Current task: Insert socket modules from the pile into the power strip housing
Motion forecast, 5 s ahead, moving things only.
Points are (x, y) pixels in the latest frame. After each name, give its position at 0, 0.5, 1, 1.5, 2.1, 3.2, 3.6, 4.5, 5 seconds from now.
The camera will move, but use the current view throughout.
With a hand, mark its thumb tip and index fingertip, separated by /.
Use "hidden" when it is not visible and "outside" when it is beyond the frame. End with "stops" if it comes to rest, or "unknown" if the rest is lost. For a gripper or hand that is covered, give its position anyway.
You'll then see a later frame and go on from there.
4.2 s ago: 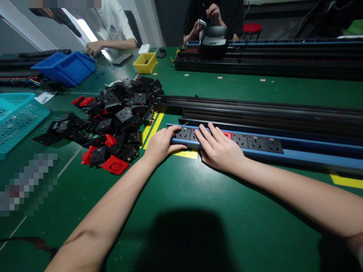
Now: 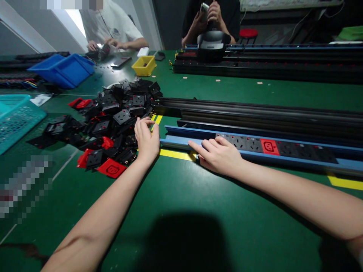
black socket module: hidden (150, 127) (152, 124) (155, 126) (157, 130) (160, 132) (160, 131) (164, 132) (165, 133)
left hand: (155, 126)/(154, 125) (155, 127)/(153, 124) (156, 128)/(153, 123) (157, 126)/(161, 124) (158, 128)/(155, 122) (156, 125)/(160, 126) (155, 123)/(160, 124) (162, 126)/(165, 124) (164, 127)/(165, 123)
right hand: (201, 154)/(190, 143) (201, 153)/(190, 142) (201, 154)/(190, 142) (201, 154)/(190, 142) (201, 154)/(190, 142) (201, 154)/(190, 142) (201, 153)/(190, 142) (202, 152)/(197, 132) (201, 154)/(198, 128)

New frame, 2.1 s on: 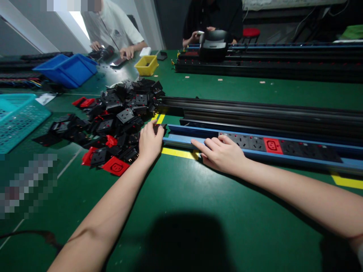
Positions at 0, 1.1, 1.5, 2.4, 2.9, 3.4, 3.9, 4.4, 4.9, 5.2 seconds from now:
black socket module: (159, 129) (163, 131) (163, 130) (167, 131) (168, 132) (168, 132) (168, 132) (172, 133) (171, 132) (178, 133)
left hand: (161, 127)/(158, 121) (159, 124)/(163, 125) (158, 122)/(163, 123) (165, 125)/(167, 123) (167, 126)/(167, 122) (168, 128)/(166, 121) (168, 127)/(167, 121) (171, 129)/(171, 121) (175, 131)/(164, 129) (174, 131)/(172, 131)
right hand: (204, 153)/(193, 141) (204, 152)/(193, 141) (203, 152)/(193, 141) (205, 151)/(200, 131) (204, 153)/(201, 127) (205, 149)/(200, 124) (206, 149)/(201, 124) stops

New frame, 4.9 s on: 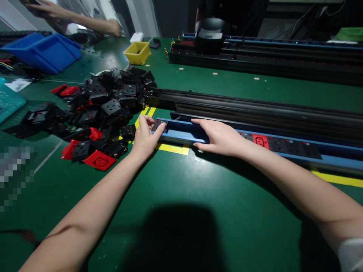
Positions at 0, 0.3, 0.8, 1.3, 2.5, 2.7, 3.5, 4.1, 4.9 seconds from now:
row of black and red socket modules: (260, 141) (260, 141) (260, 141) (260, 141) (271, 147) stops
black socket module: (161, 126) (168, 127) (195, 136) (199, 135) hidden hidden hidden hidden hidden
black socket module: hidden (128, 133) (128, 133) (128, 133) (128, 133) (128, 133) (128, 133) (131, 132) (148, 119)
left hand: (165, 125)/(154, 123) (164, 125)/(162, 125) (183, 143)/(193, 135) (183, 144)/(187, 132) (171, 128)/(173, 133) (171, 128)/(172, 132) (171, 129)/(168, 127) (172, 128)/(164, 127) (171, 129)/(168, 131)
right hand: (196, 144)/(192, 121) (197, 144)/(193, 122) (198, 144)/(191, 121) (197, 142)/(192, 121) (197, 144)/(193, 138) stops

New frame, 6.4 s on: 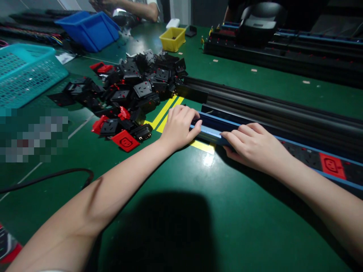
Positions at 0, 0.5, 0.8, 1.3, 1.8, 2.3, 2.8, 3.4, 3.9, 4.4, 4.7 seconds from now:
black socket module: (183, 112) (184, 114) (183, 115) (177, 107) (175, 109) (182, 114) (182, 115) (182, 115) (182, 115) (185, 115) (190, 118)
left hand: (201, 123)/(198, 120) (181, 113)/(180, 106) (182, 112)/(183, 109) (180, 100)/(174, 97) (173, 97)/(177, 94) (180, 106)/(185, 105) (179, 104)/(186, 105) (179, 106)/(184, 106) (179, 103)/(184, 104) (185, 110)/(187, 104) (191, 113)/(192, 105)

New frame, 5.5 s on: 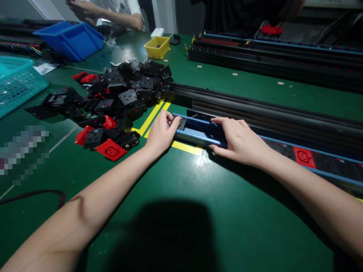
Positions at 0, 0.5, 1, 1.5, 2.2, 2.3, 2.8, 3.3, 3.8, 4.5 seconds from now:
black socket module: (179, 123) (209, 132) (214, 134) (215, 135) hidden hidden hidden hidden (217, 133) (216, 133)
left hand: (179, 117)/(172, 122) (198, 142)/(204, 128) (199, 144)/(207, 129) (200, 144)/(202, 132) (177, 115)/(177, 111) (178, 116)/(178, 112) (180, 117)/(180, 114) (180, 118)/(180, 115) (179, 118)/(180, 115) (171, 116)/(170, 111)
right hand: (212, 145)/(211, 123) (213, 146)/(211, 121) (213, 145)/(210, 116) (213, 144)/(211, 118) (213, 146)/(203, 130) (212, 146)/(205, 129) (211, 148)/(205, 134) (209, 148)/(206, 133) (216, 136)/(211, 128) (218, 135)/(214, 135)

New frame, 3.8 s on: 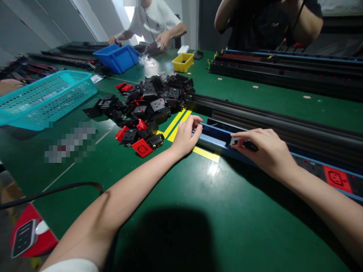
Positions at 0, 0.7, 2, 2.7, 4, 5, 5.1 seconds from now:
left hand: (201, 126)/(202, 123) (193, 123)/(193, 119) (178, 120)/(173, 111) (180, 124)/(178, 115) (177, 116)/(173, 118) (187, 116)/(186, 114) (187, 116)/(188, 114)
right hand: (236, 145)/(231, 137) (238, 144)/(233, 144) (239, 145)/(235, 139) (242, 144)/(239, 138) (229, 156)/(226, 143) stops

